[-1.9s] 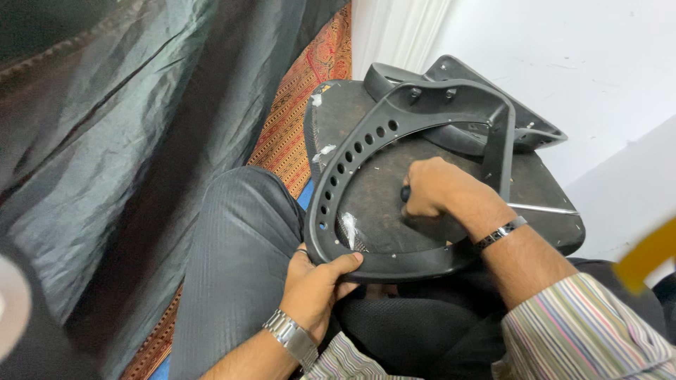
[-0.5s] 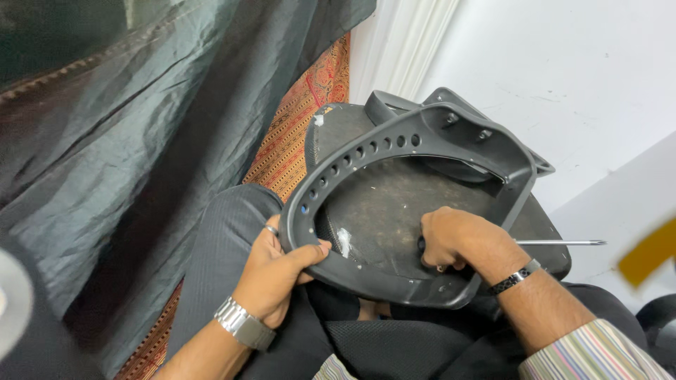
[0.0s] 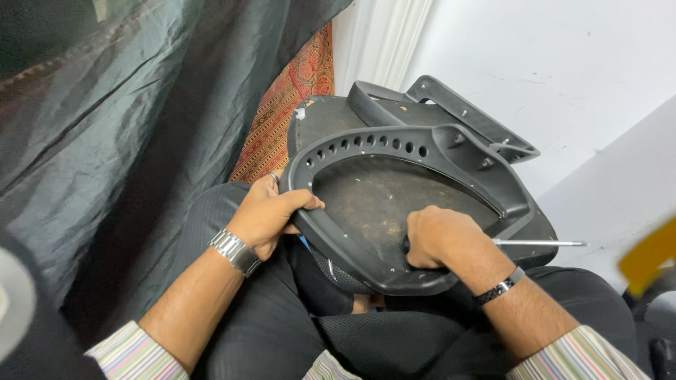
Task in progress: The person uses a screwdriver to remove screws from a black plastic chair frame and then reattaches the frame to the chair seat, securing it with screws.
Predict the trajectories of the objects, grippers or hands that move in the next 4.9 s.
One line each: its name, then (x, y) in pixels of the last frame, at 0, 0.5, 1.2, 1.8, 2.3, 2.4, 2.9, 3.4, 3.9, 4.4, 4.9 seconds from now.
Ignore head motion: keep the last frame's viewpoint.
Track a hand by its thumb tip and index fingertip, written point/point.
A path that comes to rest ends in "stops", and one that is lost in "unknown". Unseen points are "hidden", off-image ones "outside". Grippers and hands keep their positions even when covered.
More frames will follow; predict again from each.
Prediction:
black plastic armrest frame with a row of holes: (377, 140) (382, 155) (375, 157) stops
black-handled screwdriver: (409, 244) (402, 233) (359, 214) (351, 212) (347, 213) (347, 212) (346, 209) (345, 210) (346, 213) (347, 216) (344, 210)
left hand: (313, 197)/(312, 190) (297, 182)/(298, 195) (320, 231)/(315, 241) (319, 230)/(315, 239) (320, 230)/(320, 238) (321, 230)/(321, 238) (322, 232)/(323, 241) (323, 234)/(326, 242) (320, 233)/(322, 234) (318, 231)/(322, 236) (320, 224)/(321, 235)
right hand: (424, 253)/(426, 242) (401, 243)/(402, 239) (350, 238)/(345, 237) (340, 240)/(336, 233) (340, 243)/(335, 236) (339, 243)/(334, 235) (337, 241)/(336, 238) (338, 242)/(336, 238) (339, 239)/(335, 238) (334, 243)/(335, 240) (334, 235)/(332, 228)

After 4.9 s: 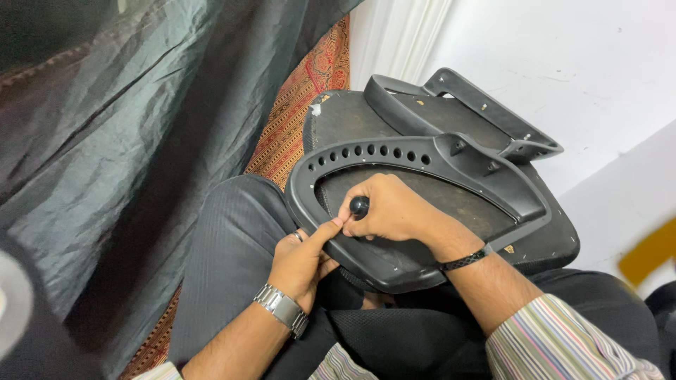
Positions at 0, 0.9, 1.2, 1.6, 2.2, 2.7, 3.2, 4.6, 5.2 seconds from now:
black plastic armrest frame with a row of holes: (390, 150) (388, 151) (389, 149) (390, 154) (390, 152) (391, 152) (390, 152) (372, 150) (380, 149)
black-handled screwdriver: (360, 207) (360, 208) (364, 205) (366, 206) (367, 206) (401, 231) (366, 212) (415, 170) (414, 179)
left hand: (335, 220)/(336, 232) (336, 223)/(339, 227) (335, 221)/(340, 226) (322, 210)/(334, 228) (324, 210)/(333, 230) (325, 212)/(329, 231) (333, 225)/(335, 230) (340, 227)/(333, 229) (339, 230)/(335, 226)
right hand: (349, 232)/(347, 225) (346, 234)/(341, 222) (348, 232)/(348, 219) (349, 235)/(357, 224) (350, 236)/(357, 222) (351, 236)/(356, 220) (354, 239)/(349, 228) (429, 138)/(452, 101) (434, 154)/(453, 120)

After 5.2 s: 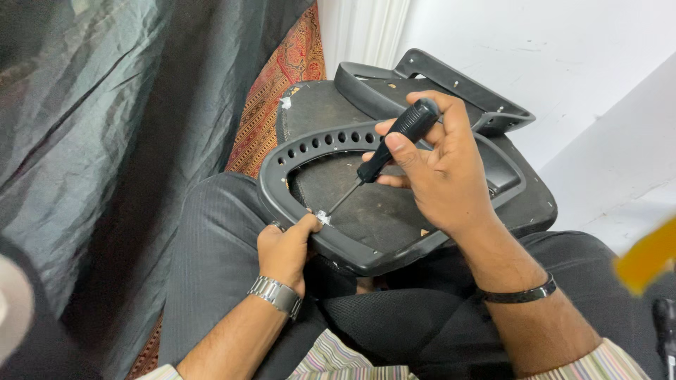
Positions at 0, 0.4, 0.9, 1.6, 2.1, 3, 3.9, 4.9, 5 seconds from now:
black-handled screwdriver: (378, 161) (365, 167) (367, 176) (367, 187) (363, 177) (361, 181) (363, 181) (356, 188) (357, 185)
left hand: (317, 221)/(313, 218) (317, 218)/(312, 218) (302, 211)/(298, 226) (315, 222)/(306, 222) (312, 219)/(308, 219) (307, 213)/(301, 222) (307, 216)/(297, 226) (306, 216)/(304, 220) (303, 217)/(304, 221)
right hand: (393, 134)/(411, 99) (378, 143)/(393, 104) (371, 160)/(392, 131) (385, 188)/(386, 157) (373, 167)/(381, 136) (377, 172)/(392, 165) (374, 171)/(386, 153) (375, 179)/(386, 166) (351, 163)/(369, 146)

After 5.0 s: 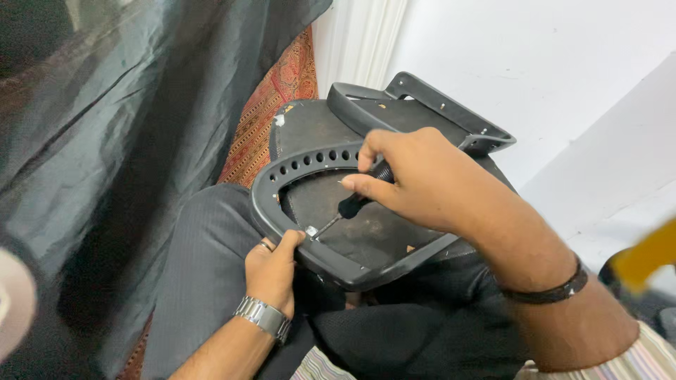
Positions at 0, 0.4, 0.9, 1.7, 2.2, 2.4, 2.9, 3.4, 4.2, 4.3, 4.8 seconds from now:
black plastic armrest frame with a row of holes: (339, 155) (339, 154) (330, 157) (318, 158) (325, 156) (313, 158) (312, 158) (326, 160) (318, 161) (314, 161) (307, 169)
black-handled screwdriver: (354, 204) (353, 201) (354, 195) (346, 196) (346, 189) (342, 186) (330, 189) (339, 199) (344, 185) (339, 189) (335, 192)
left hand: (298, 234)/(299, 238) (299, 234)/(295, 239) (300, 234)/(296, 241) (302, 233)/(303, 237) (299, 231)/(300, 238) (299, 229)/(295, 247) (303, 230)/(295, 247) (310, 239)/(301, 245) (310, 235)/(306, 241) (307, 229)/(300, 242) (311, 240)/(307, 238)
right hand: (348, 183)/(366, 167) (370, 188)/(393, 184) (355, 175)/(379, 162) (352, 191)/(346, 161) (350, 160)/(359, 123) (354, 168)/(344, 127) (324, 162)/(335, 116) (341, 180)/(357, 134) (360, 158)/(361, 106) (352, 163)/(351, 111) (325, 169)/(344, 121)

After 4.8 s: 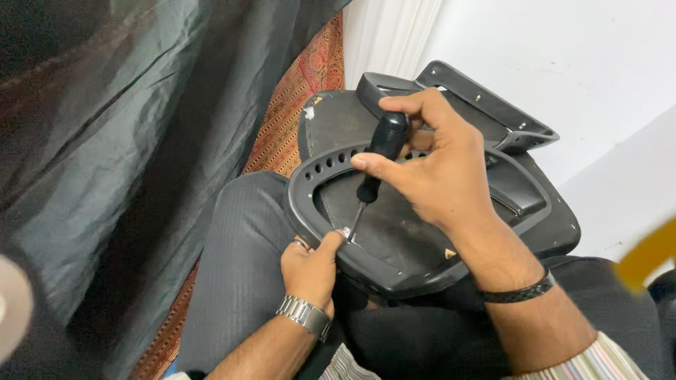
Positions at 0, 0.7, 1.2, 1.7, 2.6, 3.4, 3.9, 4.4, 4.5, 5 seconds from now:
black plastic armrest frame with a row of holes: (336, 159) (371, 149) (371, 148) (386, 148) (410, 153) (405, 151) (405, 153) (402, 153) (402, 155) (403, 160)
black-handled screwdriver: (371, 185) (460, 135) (387, 171) (427, 204) (390, 220) (375, 223) (363, 219) (371, 224) stops
left hand: (338, 232)/(333, 230) (343, 230)/(320, 222) (334, 228)/(320, 227) (329, 231)/(319, 220) (338, 238)/(328, 238) (325, 219)/(320, 218) (329, 223)/(324, 218) (347, 243)/(320, 222) (349, 246)/(323, 222) (349, 254)/(323, 226)
right hand: (361, 161)/(384, 109) (432, 136)/(433, 136) (376, 179)/(379, 176) (425, 209)/(425, 208) (378, 228)/(379, 225) (360, 240)/(362, 241) (359, 243)/(361, 246) (359, 255)/(368, 252) (358, 255)/(368, 249) (363, 261)/(372, 246)

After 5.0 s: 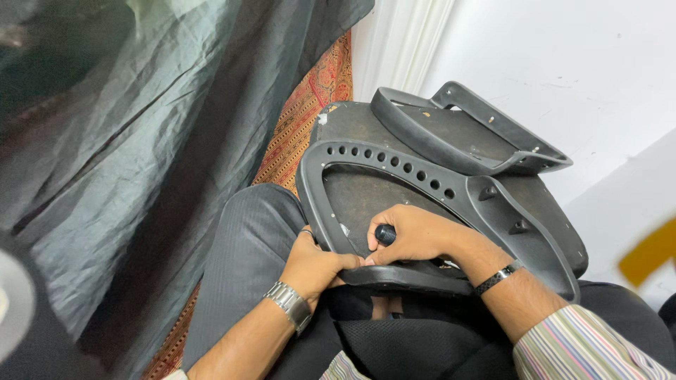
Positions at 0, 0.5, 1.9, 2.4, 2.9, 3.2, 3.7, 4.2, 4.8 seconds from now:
black plastic armrest frame with a row of holes: (414, 171) (376, 153) (401, 165) (390, 156) (392, 155) (393, 155) (392, 154) (389, 160) (387, 159)
black-handled screwdriver: (387, 234) (428, 219) (444, 202) (426, 198) (417, 208) (417, 210) (420, 218) (408, 211) (408, 212)
left hand: (360, 259)/(336, 232) (363, 252)/(333, 230) (352, 251)/(330, 229) (351, 243)/(338, 231) (353, 245)/(339, 231) (354, 247)/(343, 233) (356, 248)/(342, 232) stops
right hand: (373, 267)/(382, 253) (398, 189)/(395, 166) (457, 199)/(465, 161) (447, 191)/(474, 124) (433, 202)/(456, 134) (436, 204)/(446, 141) (422, 206)/(453, 182) (412, 205)/(401, 173) (421, 199)/(430, 181)

